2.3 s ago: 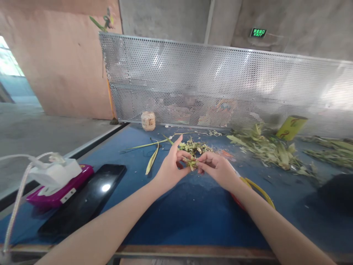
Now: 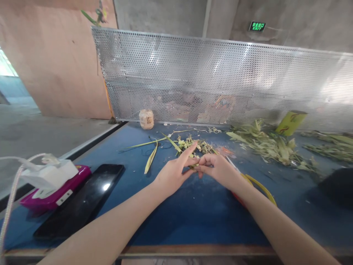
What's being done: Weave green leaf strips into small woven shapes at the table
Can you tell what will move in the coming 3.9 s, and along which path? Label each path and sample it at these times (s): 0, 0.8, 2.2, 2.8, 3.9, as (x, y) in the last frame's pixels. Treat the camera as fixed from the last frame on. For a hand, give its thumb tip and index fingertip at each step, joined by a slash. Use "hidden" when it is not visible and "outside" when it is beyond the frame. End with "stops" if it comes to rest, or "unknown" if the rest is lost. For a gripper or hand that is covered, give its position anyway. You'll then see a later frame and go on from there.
small woven green leaf shape: (195, 166) (198, 166) (200, 175) (200, 171) (198, 161)
left hand: (195, 170)/(196, 143) (198, 164)/(185, 136) (198, 168)/(190, 137) (196, 163)/(180, 132) (192, 156)/(177, 141)
right hand: (196, 168)/(200, 172) (196, 166)/(200, 171) (197, 167)/(194, 175) (195, 160)/(193, 171) (194, 165)/(192, 160)

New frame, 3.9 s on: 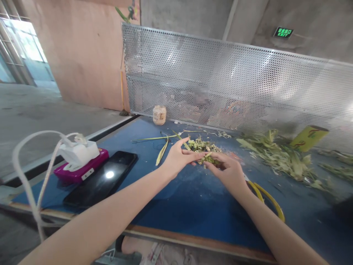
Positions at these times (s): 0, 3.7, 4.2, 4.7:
small woven green leaf shape: (210, 160) hidden hidden (197, 147)
left hand: (206, 154)/(189, 138) (205, 159)/(210, 152) (197, 155)/(200, 146) (197, 153)/(197, 145)
right hand: (205, 163)/(203, 159) (154, 114)/(152, 114) (199, 131)/(196, 133) (201, 149)/(199, 151)

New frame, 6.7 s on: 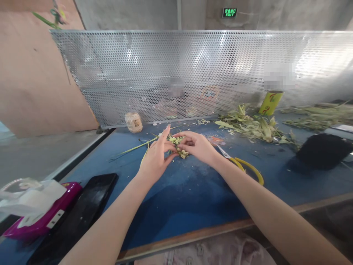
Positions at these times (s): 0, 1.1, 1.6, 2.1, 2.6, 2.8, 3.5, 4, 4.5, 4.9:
small woven green leaf shape: (181, 151) (181, 152) (174, 153) (173, 156) (178, 153) (178, 152) (178, 152) (182, 155) (185, 156) (187, 158)
left hand: (177, 153)/(172, 128) (177, 155)/(171, 131) (175, 156)/(167, 136) (175, 155)/(166, 137) (175, 150)/(164, 136) (175, 149)/(164, 136) (175, 153)/(179, 140) (181, 158)/(186, 156) (181, 165)/(189, 167) (185, 160)/(170, 132)
right hand: (180, 147)/(173, 137) (182, 148)/(174, 150) (179, 165)/(174, 162) (175, 161)/(166, 156) (179, 147)/(182, 151) (180, 146)/(181, 149) (181, 148)/(182, 149) (178, 150)/(182, 151) (176, 151)/(178, 151) (174, 154)/(175, 155)

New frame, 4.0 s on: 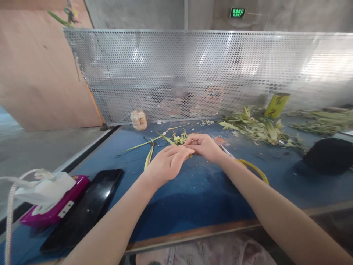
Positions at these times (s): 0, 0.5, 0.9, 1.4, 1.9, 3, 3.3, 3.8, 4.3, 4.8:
small woven green leaf shape: (189, 153) (192, 154) (193, 156) (194, 161) (190, 160) (178, 154) (179, 153) (181, 151) (179, 151) (181, 156)
left hand: (187, 156)/(193, 154) (188, 162)/(195, 165) (191, 158)/(178, 129) (194, 158)/(172, 130) (193, 157)/(169, 127) (177, 142)/(153, 131) (177, 143)/(156, 128) (176, 142)/(158, 121) (175, 142)/(168, 128) (178, 147)/(179, 146)
right hand: (185, 148)/(188, 149) (182, 149)/(185, 150) (181, 152)/(182, 153) (182, 153)/(180, 153) (182, 148)/(181, 150) (181, 148)/(180, 153) (181, 147)/(180, 152) (182, 148)/(182, 144) (181, 147)/(179, 144) (183, 148)/(181, 148)

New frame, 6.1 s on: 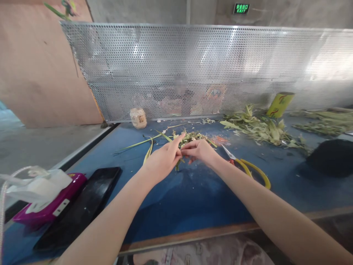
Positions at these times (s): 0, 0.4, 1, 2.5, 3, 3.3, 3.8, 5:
small woven green leaf shape: (179, 161) (179, 154) (183, 152) (184, 151) (181, 150) (182, 153) (177, 158) (173, 161)
left hand: (179, 156)/(185, 134) (177, 143)/(170, 128) (184, 151)/(177, 127) (182, 147)/(174, 131) (180, 147)/(177, 137) (178, 148)/(176, 131) (176, 153)/(175, 134) (175, 152)/(169, 143)
right hand: (180, 153)/(180, 152) (180, 149)/(182, 148) (183, 144)/(185, 143) (186, 143)/(183, 146) (183, 145)/(182, 147) (180, 145)/(181, 147) (179, 153)/(180, 155) (181, 158)/(179, 160)

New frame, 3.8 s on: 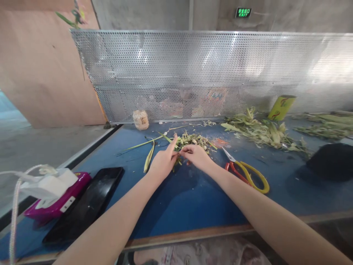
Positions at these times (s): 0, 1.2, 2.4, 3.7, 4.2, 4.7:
small woven green leaf shape: (178, 160) (174, 162) (173, 170) (168, 172) (173, 172) (175, 174)
left hand: (178, 155)/(177, 136) (176, 154)/(171, 145) (175, 146)/(172, 140) (165, 147)/(166, 133) unknown
right hand: (180, 154)/(181, 156) (182, 159)/(180, 161) (183, 152)/(185, 152) (173, 174)/(173, 168) (173, 172)/(181, 170) (177, 173)/(182, 173)

